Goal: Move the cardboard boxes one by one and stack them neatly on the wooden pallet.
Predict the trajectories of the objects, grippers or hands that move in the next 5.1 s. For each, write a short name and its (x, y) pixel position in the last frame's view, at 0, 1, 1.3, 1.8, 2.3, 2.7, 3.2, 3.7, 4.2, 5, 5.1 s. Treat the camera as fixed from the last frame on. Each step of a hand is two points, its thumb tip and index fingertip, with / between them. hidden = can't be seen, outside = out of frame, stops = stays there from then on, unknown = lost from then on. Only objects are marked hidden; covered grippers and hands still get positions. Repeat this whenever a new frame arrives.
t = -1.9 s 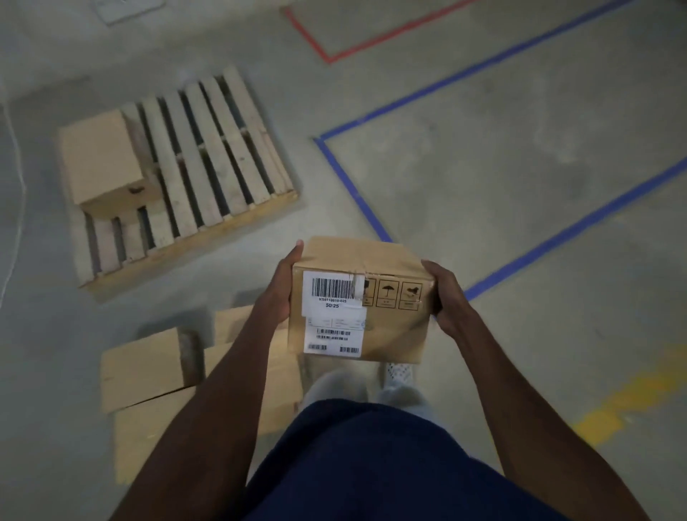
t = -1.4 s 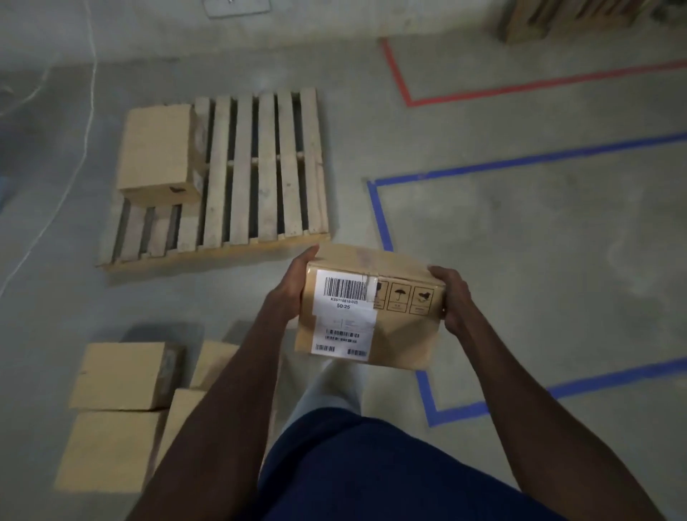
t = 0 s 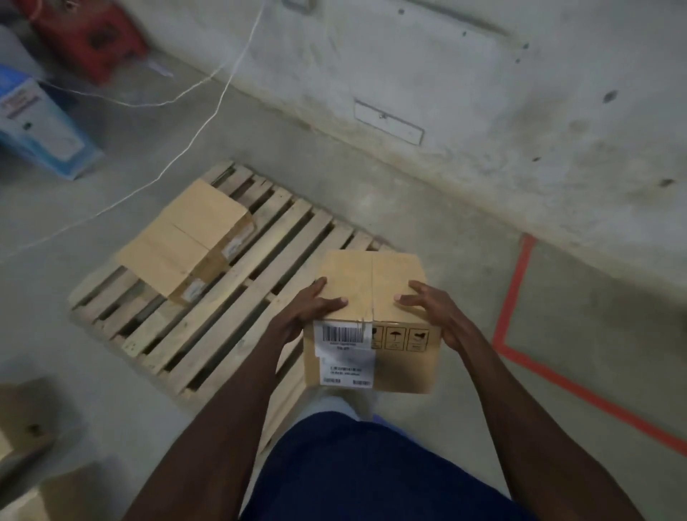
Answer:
cardboard box with barcode label: (371, 319) (320, 211) (300, 232) (272, 259) (269, 259) (261, 252) (260, 251) (264, 256) stops
left hand: (349, 297)/(326, 277) (327, 182)/(278, 212) (302, 229)/(260, 242) (289, 273)/(255, 276) (289, 290)/(256, 277) (281, 283)/(250, 271) (282, 282)/(248, 271) (302, 246)/(271, 253) (322, 266)/(281, 286) outside outside
right hand: (394, 295)/(408, 282) (336, 171)/(321, 165) (313, 207)/(302, 198) (295, 256)/(285, 238) (309, 266)/(290, 245) (301, 259)/(283, 238) (299, 259)/(282, 239) (297, 248)/(286, 235) (316, 263)/(297, 249) outside outside

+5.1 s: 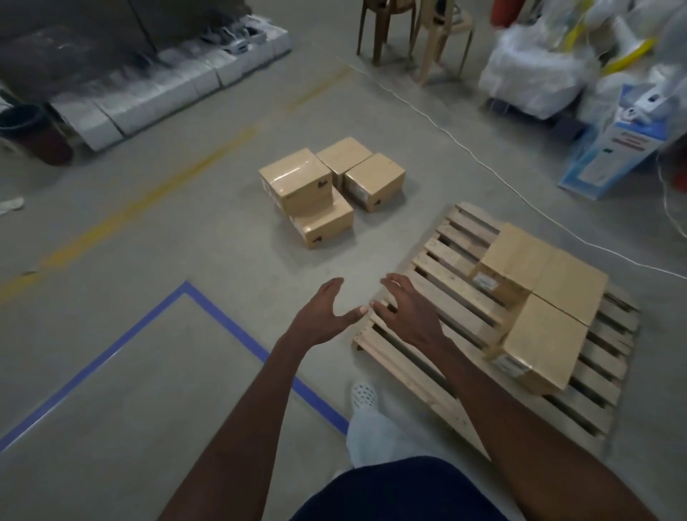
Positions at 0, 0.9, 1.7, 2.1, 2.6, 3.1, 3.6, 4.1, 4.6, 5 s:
cardboard box with barcode label: (296, 180) (296, 180) (296, 180) (296, 180) (302, 185) (296, 139) (285, 135) (308, 182) (344, 256) (412, 306)
left hand: (364, 307)/(340, 278) (260, 141)/(251, 139) (270, 97)/(269, 99) (284, 133)/(286, 132) (279, 164)/(279, 173) (279, 98)/(285, 113) (291, 78)/(290, 86) (325, 132)/(321, 147) (382, 205)/(376, 224) (444, 251)/(434, 263)
right hand: (374, 302)/(382, 283) (286, 150)/(297, 144) (294, 112)/(304, 110) (298, 144)/(307, 142) (297, 184)/(303, 196) (310, 131)/(303, 123) (301, 124)/(294, 123) (310, 173)/(296, 162) (345, 262)/(342, 248) (454, 325)/(448, 310)

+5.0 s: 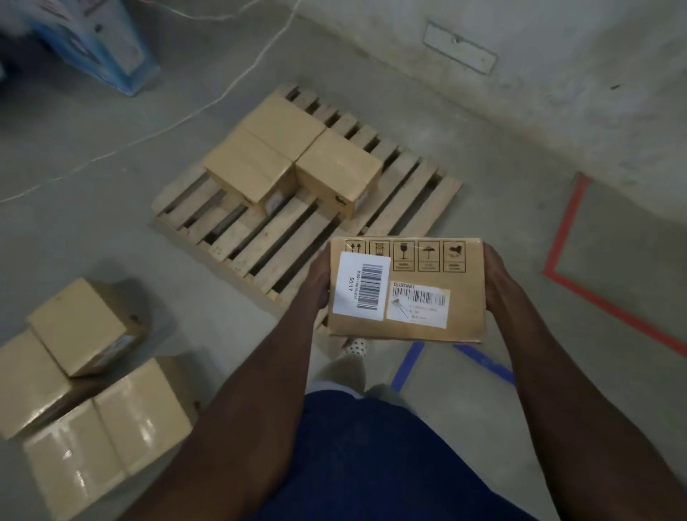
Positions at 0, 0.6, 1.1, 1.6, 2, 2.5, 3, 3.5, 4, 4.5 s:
cardboard box with barcode label: (406, 289) (405, 203) (389, 194) (339, 194) (322, 215) (320, 217) (308, 209) stops
left hand: (347, 246)/(356, 259) (335, 186)/(357, 195) (341, 203)/(351, 208) (342, 214)/(321, 215) (337, 239)/(310, 235) (343, 247)/(309, 247) (334, 235)/(303, 233) (349, 219)/(322, 201) (346, 218)/(320, 199) (358, 192)/(328, 193)
right hand: (461, 249)/(457, 254) (425, 148)/(427, 154) (390, 133)/(385, 146) (361, 181)/(345, 168) (350, 213)/(339, 205) (365, 225)/(344, 207) (355, 213)/(342, 201) (354, 210)/(343, 193) (351, 208)/(345, 195) (355, 195)/(347, 185)

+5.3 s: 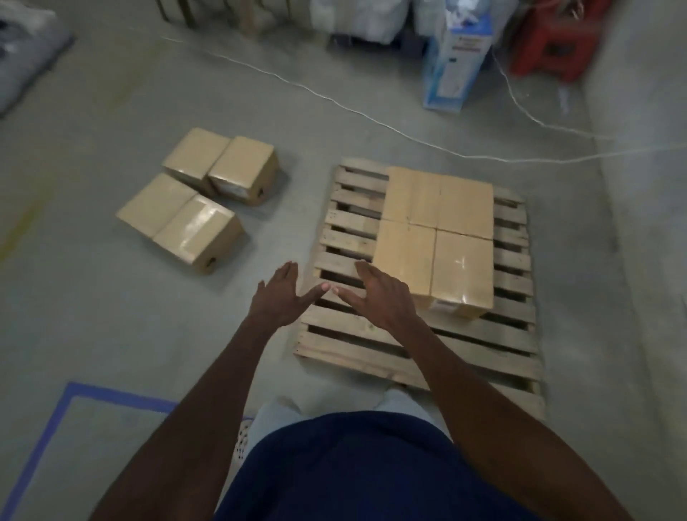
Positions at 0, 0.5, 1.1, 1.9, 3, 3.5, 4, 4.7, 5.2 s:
cardboard box with barcode label: (200, 233) (200, 233) (200, 233) (200, 233) (213, 233) (215, 237) (219, 240) (164, 245) (137, 240)
left hand: (326, 285)/(293, 260) (73, 275)/(72, 263) (31, 170)/(39, 171) (78, 177)/(89, 173) (175, 246)/(173, 236) (164, 258)/(165, 238) (169, 249)/(165, 242) (106, 172)/(111, 173) (71, 133)/(76, 156)
right hand: (336, 286)/(357, 263) (97, 261)/(141, 230) (50, 174)/(94, 163) (90, 161)/(122, 163) (186, 252)/(212, 254) (182, 256)/(206, 246) (188, 247)/(211, 249) (165, 202)/(162, 212) unknown

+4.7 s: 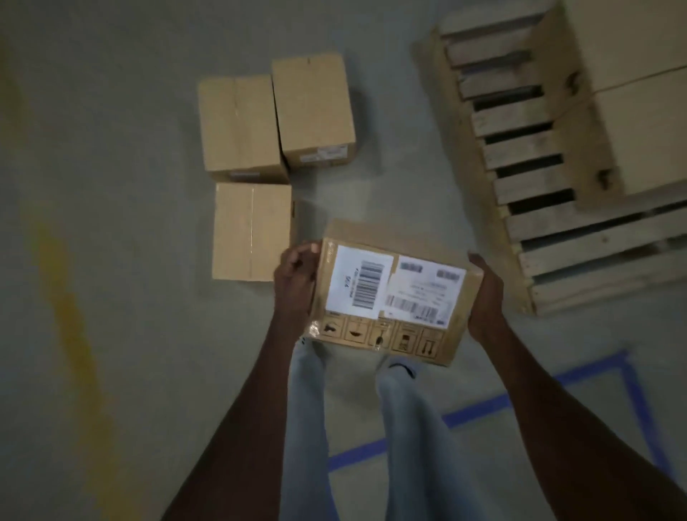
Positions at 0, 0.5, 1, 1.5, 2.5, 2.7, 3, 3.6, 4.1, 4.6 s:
cardboard box with barcode label: (393, 295) (494, 355) (630, 407) outside outside outside outside outside outside outside
left hand: (316, 252)/(325, 248) (441, 249)/(479, 294) outside outside outside outside outside outside outside outside

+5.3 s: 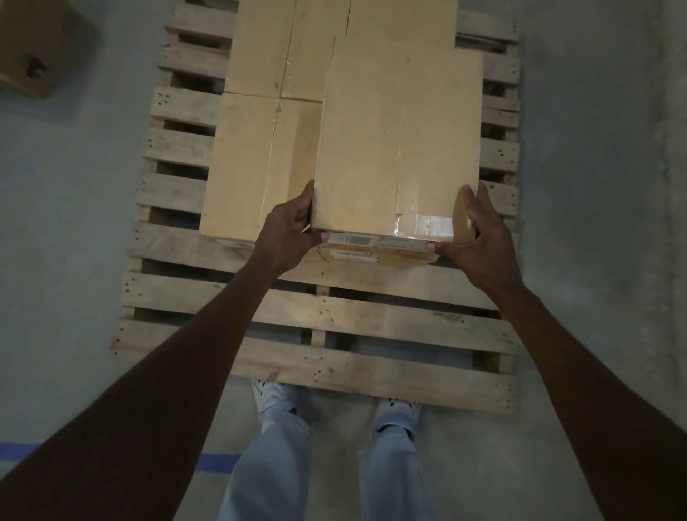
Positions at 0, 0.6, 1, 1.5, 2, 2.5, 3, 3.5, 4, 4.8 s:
cardboard box with barcode label: (398, 143) (393, 161) (393, 161) (393, 161) (393, 161) (393, 161) (393, 161) (393, 161) hidden hidden
left hand: (324, 242)/(307, 188) (381, 253)/(333, 212) unknown
right hand: (429, 245)/(469, 187) (443, 276)/(473, 223) unknown

